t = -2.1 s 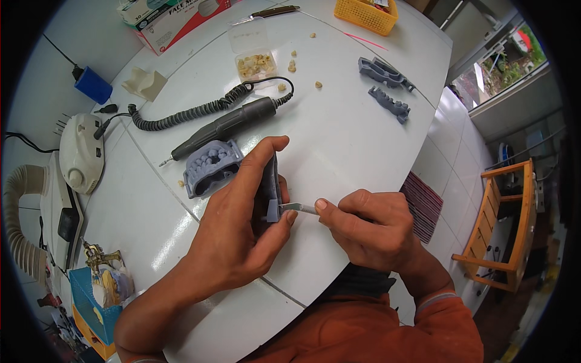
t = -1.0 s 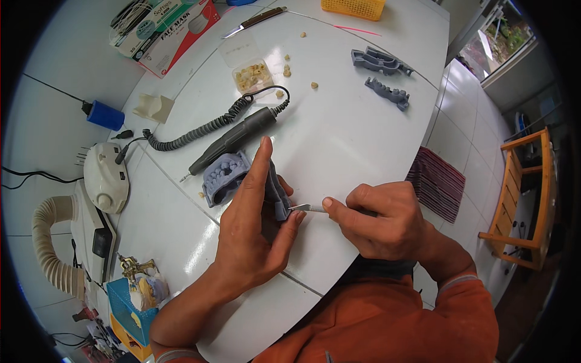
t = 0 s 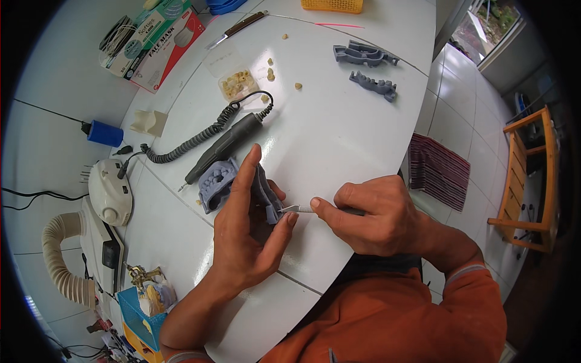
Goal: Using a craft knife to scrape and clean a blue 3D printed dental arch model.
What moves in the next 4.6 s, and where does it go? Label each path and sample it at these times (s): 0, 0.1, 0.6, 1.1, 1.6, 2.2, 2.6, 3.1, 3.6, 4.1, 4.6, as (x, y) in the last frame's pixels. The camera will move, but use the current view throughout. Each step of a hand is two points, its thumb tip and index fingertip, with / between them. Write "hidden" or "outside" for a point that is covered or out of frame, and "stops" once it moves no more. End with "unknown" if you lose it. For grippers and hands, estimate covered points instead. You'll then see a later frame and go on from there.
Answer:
left hand: (288, 216)/(254, 146) (287, 216)/(252, 146) (284, 216)/(253, 149) (284, 216)/(250, 147) (287, 216)/(259, 150) (292, 218)/(262, 151) (291, 220)/(264, 153) (289, 223)/(265, 154) (292, 217)/(265, 151) stops

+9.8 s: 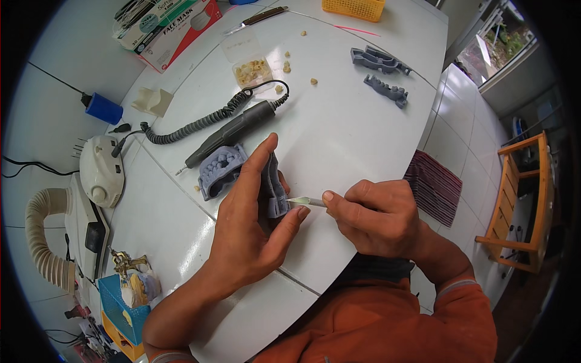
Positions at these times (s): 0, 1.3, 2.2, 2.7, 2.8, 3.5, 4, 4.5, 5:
left hand: (298, 210)/(271, 137) (299, 213)/(271, 136) (298, 210)/(281, 141) (295, 209)/(281, 138) (295, 207)/(280, 137) (298, 207)/(281, 138) (297, 206)/(282, 139) (295, 207)/(279, 137) (294, 208)/(283, 144)

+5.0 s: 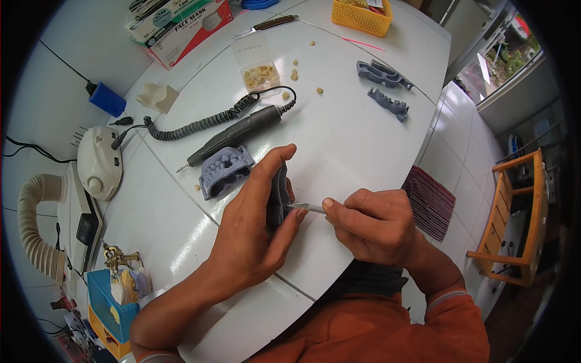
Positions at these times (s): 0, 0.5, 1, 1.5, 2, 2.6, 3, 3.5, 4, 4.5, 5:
blue-grey partial dental arch model: (279, 192) (278, 195) (277, 195) (262, 170) (274, 172) (264, 166) (266, 166) (268, 166) (269, 168) (269, 168) (274, 171)
metal craft knife: (320, 210) (320, 209) (321, 209) (350, 185) (343, 186) (345, 189) stops
left hand: (294, 212)/(288, 148) (295, 213)/(290, 150) (292, 210)/(284, 144) (284, 202)/(243, 122) (283, 207)/(273, 138) (286, 199)/(244, 123) (294, 205)/(250, 123) (288, 202)/(251, 125) (292, 206)/(253, 131) (289, 204)/(248, 124) (289, 206)/(251, 125)
right hand: (337, 216)/(327, 204) (337, 215)/(327, 203) (336, 214)/(327, 202) (348, 192)/(351, 177) (342, 191)/(346, 175) stops

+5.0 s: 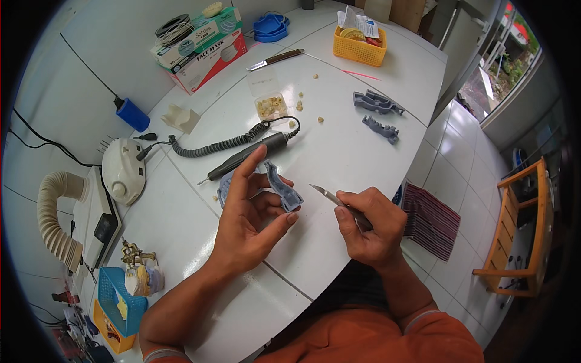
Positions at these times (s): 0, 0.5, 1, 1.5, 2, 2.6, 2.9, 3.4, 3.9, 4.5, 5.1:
blue-grey partial dental arch model: (281, 187) (279, 191) (274, 187) (272, 189) (275, 188) (276, 192) (277, 198) (290, 194) (293, 194) (298, 194) (301, 195)
metal craft knife: (342, 203) (342, 204) (341, 203) (341, 204) (340, 205) (333, 195) (344, 197) (348, 189) (356, 184) (357, 190) (355, 191)
left hand: (292, 218)/(262, 148) (298, 222)/(270, 154) (291, 217)/(263, 147) (287, 216)/(266, 150) (293, 216)/(264, 145) (296, 221)/(269, 152) (307, 234)/(271, 167) (298, 222)/(265, 180) (284, 207)/(272, 184) (285, 210)/(278, 178) (288, 210)/(279, 177)
right hand: (339, 207)/(340, 194) (339, 207)/(340, 194) (339, 207)/(340, 194) (340, 207)/(340, 194) (337, 208)/(339, 195) (331, 205)/(332, 198) (326, 199)/(336, 195) (314, 204)/(328, 200) (318, 201)/(322, 180) (319, 203)/(324, 183) (320, 207)/(321, 179)

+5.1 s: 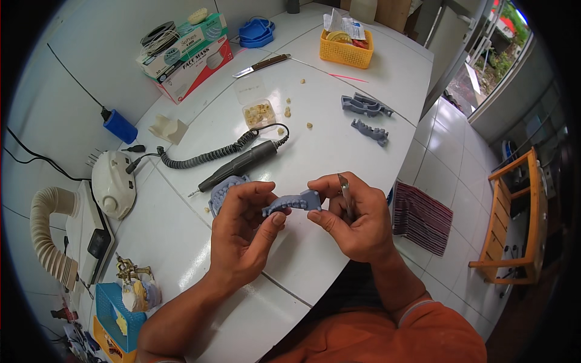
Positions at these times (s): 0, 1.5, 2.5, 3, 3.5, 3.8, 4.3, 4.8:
blue-grey partial dental arch model: (292, 202) (289, 206) (291, 208) (292, 211) (291, 210) (290, 209) (289, 210) (284, 216)
metal craft knife: (347, 196) (340, 200) (338, 199) (340, 200) (338, 198) (336, 197) (334, 198) (329, 208)
left hand: (281, 219)/(270, 186) (278, 217)/(270, 198) (277, 225)/(269, 200) unknown
right hand: (312, 213)/(312, 185) (307, 213)/(310, 188) (306, 208)/(307, 187) (307, 214)/(310, 193) (306, 211)/(308, 188) (307, 211)/(308, 187) (305, 212)/(306, 189) (306, 216)/(299, 191)

